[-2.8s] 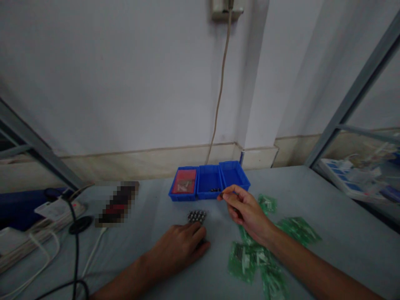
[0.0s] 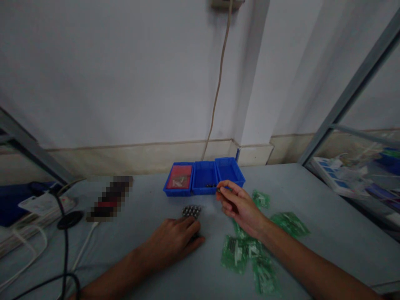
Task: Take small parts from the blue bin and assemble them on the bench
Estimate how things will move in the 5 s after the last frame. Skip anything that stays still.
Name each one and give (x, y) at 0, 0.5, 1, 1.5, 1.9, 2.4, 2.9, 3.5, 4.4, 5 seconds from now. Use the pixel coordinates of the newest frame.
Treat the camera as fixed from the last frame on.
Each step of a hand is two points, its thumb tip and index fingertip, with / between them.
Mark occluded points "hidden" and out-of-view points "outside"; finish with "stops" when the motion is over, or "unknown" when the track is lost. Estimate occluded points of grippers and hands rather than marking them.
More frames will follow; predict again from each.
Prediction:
right hand: (221, 189)/(219, 188) (216, 192)/(220, 191) (215, 198)/(215, 191) (222, 187)/(218, 189) (218, 193)/(214, 190) (217, 194)/(216, 191) (221, 190)/(218, 191) (218, 194)/(215, 191) (215, 200)/(209, 186) (206, 225)/(208, 230)

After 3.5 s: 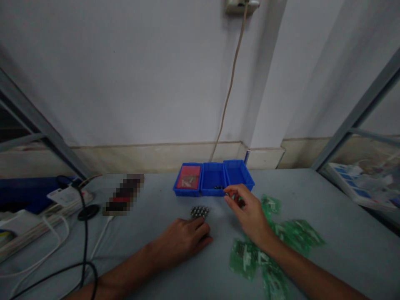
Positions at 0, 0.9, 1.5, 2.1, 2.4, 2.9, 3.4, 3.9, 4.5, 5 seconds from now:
small metal cylindrical part: hidden hidden hidden (212, 232) (213, 231) (220, 206) (222, 201) (223, 200) (229, 196) (230, 196)
right hand: (227, 196)/(224, 193) (224, 201)/(218, 187) (215, 226)/(216, 231) (218, 238)/(219, 237) (218, 231)/(219, 232) (221, 207)/(222, 207) (223, 198)/(224, 201) (224, 196)/(224, 200) (228, 189)/(231, 203) (229, 189)/(233, 204)

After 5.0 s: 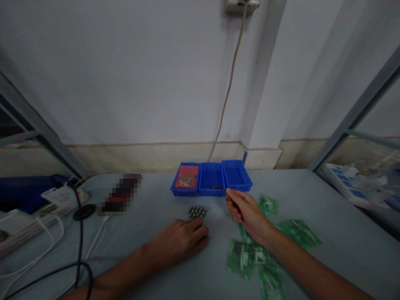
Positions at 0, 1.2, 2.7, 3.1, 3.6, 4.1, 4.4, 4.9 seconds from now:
right hand: (227, 189)/(231, 204) (226, 189)/(230, 202) (223, 195)/(225, 196) (225, 194)/(223, 197) (226, 193)/(223, 196) (227, 192)/(224, 194) (228, 193)/(224, 192) (224, 197)/(224, 189)

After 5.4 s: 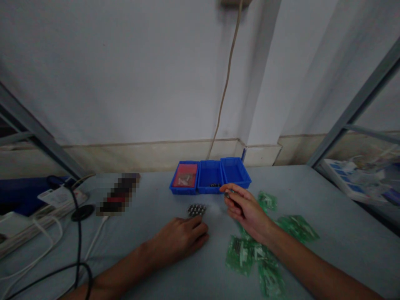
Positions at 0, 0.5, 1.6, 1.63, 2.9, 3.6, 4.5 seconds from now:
small metal cylindrical part: (227, 194) (222, 194) (221, 199) (221, 200) (213, 179) hidden hidden
left hand: (207, 237)/(203, 237) (208, 237)/(203, 237) (208, 237)/(203, 237) (208, 237)/(203, 237) (201, 244)/(201, 239) (204, 233)/(201, 234) (203, 231)/(200, 234)
right hand: (226, 192)/(222, 192) (222, 198)/(219, 192) (219, 201)/(220, 196) (218, 203)/(221, 198) (224, 195)/(219, 187) (213, 229)/(213, 228) (219, 234)/(216, 232)

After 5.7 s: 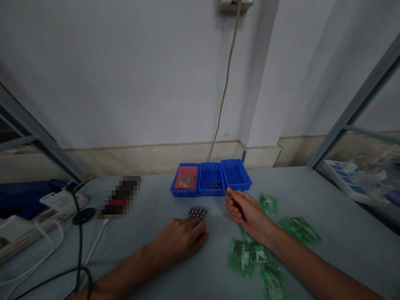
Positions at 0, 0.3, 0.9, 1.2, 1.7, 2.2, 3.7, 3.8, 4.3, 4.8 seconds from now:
right hand: (228, 189)/(230, 205) (229, 188)/(229, 199) (222, 197)/(222, 195) (225, 192)/(221, 193) (221, 198)/(221, 193) (221, 202)/(224, 198) (223, 197)/(224, 189) (224, 195)/(225, 187) (228, 189)/(224, 191) (227, 191)/(226, 186)

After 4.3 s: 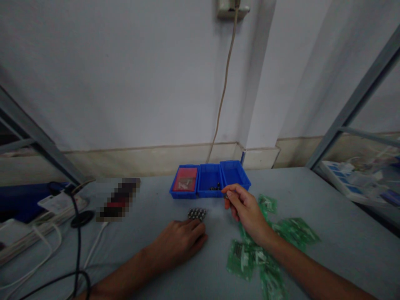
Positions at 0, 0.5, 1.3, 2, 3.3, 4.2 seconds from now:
right hand: (227, 190)/(223, 193) (227, 193)/(225, 188) (231, 188)/(225, 189) (227, 196)/(225, 187) (223, 202)/(220, 198) (227, 193)/(223, 194)

